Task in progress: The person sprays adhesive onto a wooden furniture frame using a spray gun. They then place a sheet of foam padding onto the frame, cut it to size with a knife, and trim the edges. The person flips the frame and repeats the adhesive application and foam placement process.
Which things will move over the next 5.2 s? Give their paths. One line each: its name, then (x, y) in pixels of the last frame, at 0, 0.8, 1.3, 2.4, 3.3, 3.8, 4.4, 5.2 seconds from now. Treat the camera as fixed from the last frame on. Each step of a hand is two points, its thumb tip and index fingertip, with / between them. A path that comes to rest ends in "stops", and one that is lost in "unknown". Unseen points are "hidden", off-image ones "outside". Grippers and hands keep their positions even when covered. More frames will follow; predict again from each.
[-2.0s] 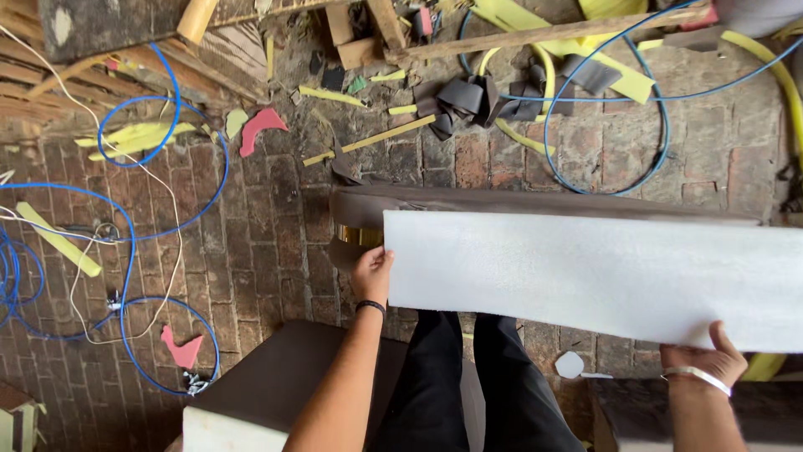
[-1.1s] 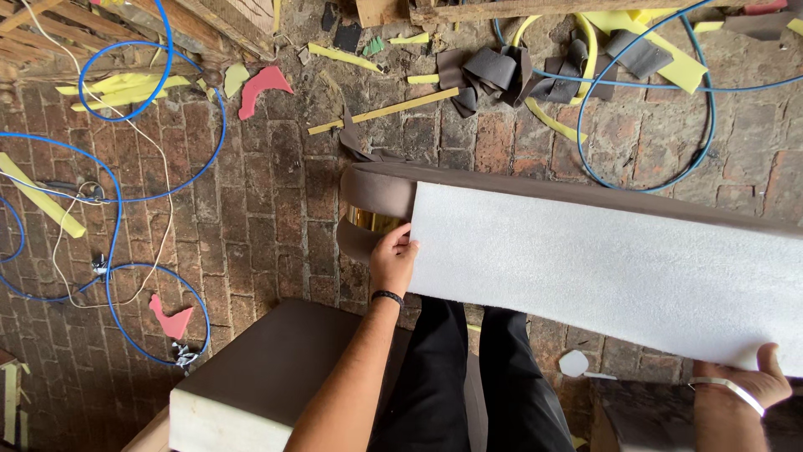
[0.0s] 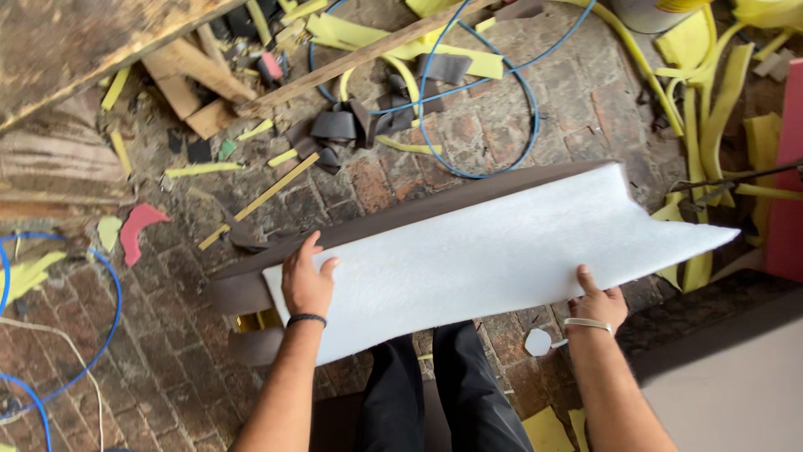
white foam sheet: (470, 260) (473, 263) (475, 253) (394, 279) (402, 268) (399, 266) (426, 258) (463, 255)
left hand: (336, 261)/(315, 233) (325, 264)/(311, 239) (354, 283)/(333, 258) (298, 274)/(252, 254) (320, 293)/(252, 259) (321, 294)/(255, 263) (325, 324)/(318, 323) (401, 253)/(364, 221)
right hand: (582, 266)/(589, 271) (574, 272)/(583, 282) (450, 261)/(451, 243) (305, 280)/(311, 270) (304, 267)/(311, 243) (305, 262)/(301, 243) (309, 251)/(308, 240) (412, 266)/(424, 215)

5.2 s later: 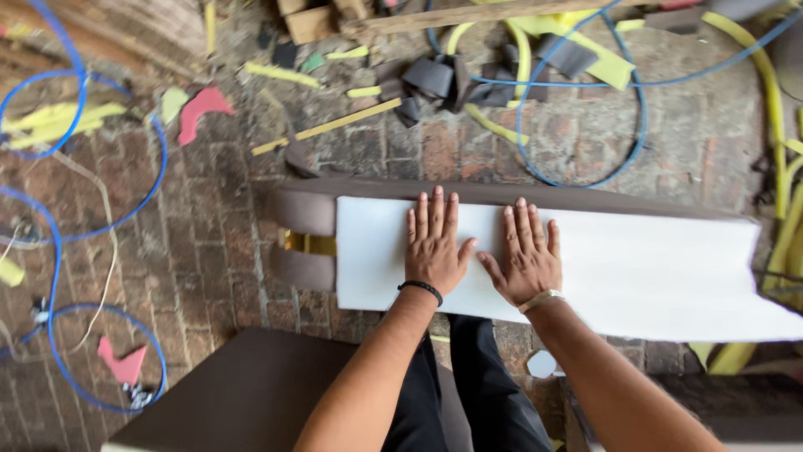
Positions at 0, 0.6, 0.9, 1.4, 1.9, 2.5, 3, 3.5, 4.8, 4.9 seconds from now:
white foam sheet: (558, 267) (558, 267) (558, 267) (558, 267) (558, 267) (558, 267) (558, 267) (558, 267) (472, 216) (475, 213)
long metal knife blade: hidden hidden hidden hidden outside outside outside (405, 203) (390, 268) (389, 267)
left hand: (474, 237)/(450, 192) (615, 261)/(609, 218) (649, 241)/(637, 227) (630, 245)/(622, 212) (505, 258)/(468, 174) (241, 23)/outside (236, 22)/outside (453, 291)/(448, 275) (360, 258)/(375, 256) (358, 257)/(373, 254)
right hand: (480, 254)/(511, 208) (628, 261)/(692, 233) (620, 267)/(682, 237) (621, 261)/(685, 228) (624, 242)/(695, 212) (486, 222)/(524, 182) (489, 218)/(530, 177) (451, 270)/(440, 251) (411, 291)/(387, 273) (413, 291)/(390, 271)

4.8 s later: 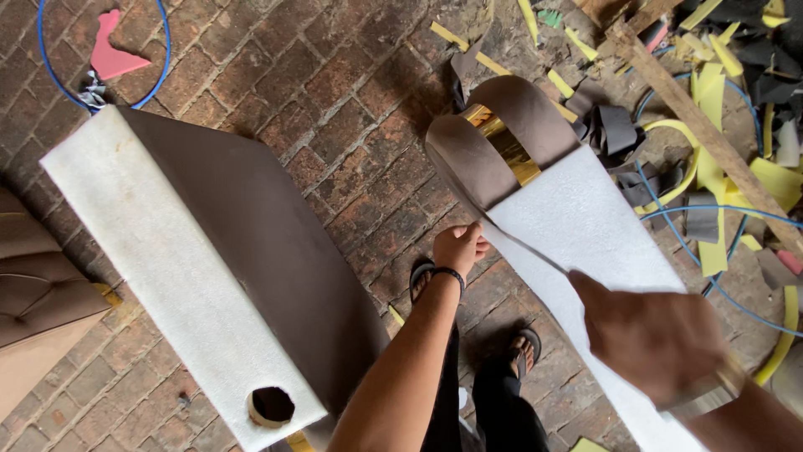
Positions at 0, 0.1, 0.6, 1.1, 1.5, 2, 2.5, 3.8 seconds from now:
white foam sheet: (609, 282) (615, 284) (596, 262) (593, 264) (593, 265) (594, 257) (589, 244) (593, 263)
long metal knife blade: (550, 261) (548, 260) (555, 276) (566, 304) (610, 338) (621, 351) (622, 368) (681, 442)
left hand: (481, 220)/(485, 229) (481, 218)/(484, 226) (526, 269)/(526, 271) (520, 258)/(507, 258) (528, 268)/(524, 267) (551, 310)/(546, 307) (607, 371)/(595, 368) (650, 432)/(634, 420)
right hand: (586, 302)/(561, 266) (587, 303)/(562, 267) (591, 315)/(572, 286) (602, 341)/(592, 324) (668, 389)/(647, 359) (673, 395)/(651, 371) (659, 404)/(644, 386) outside

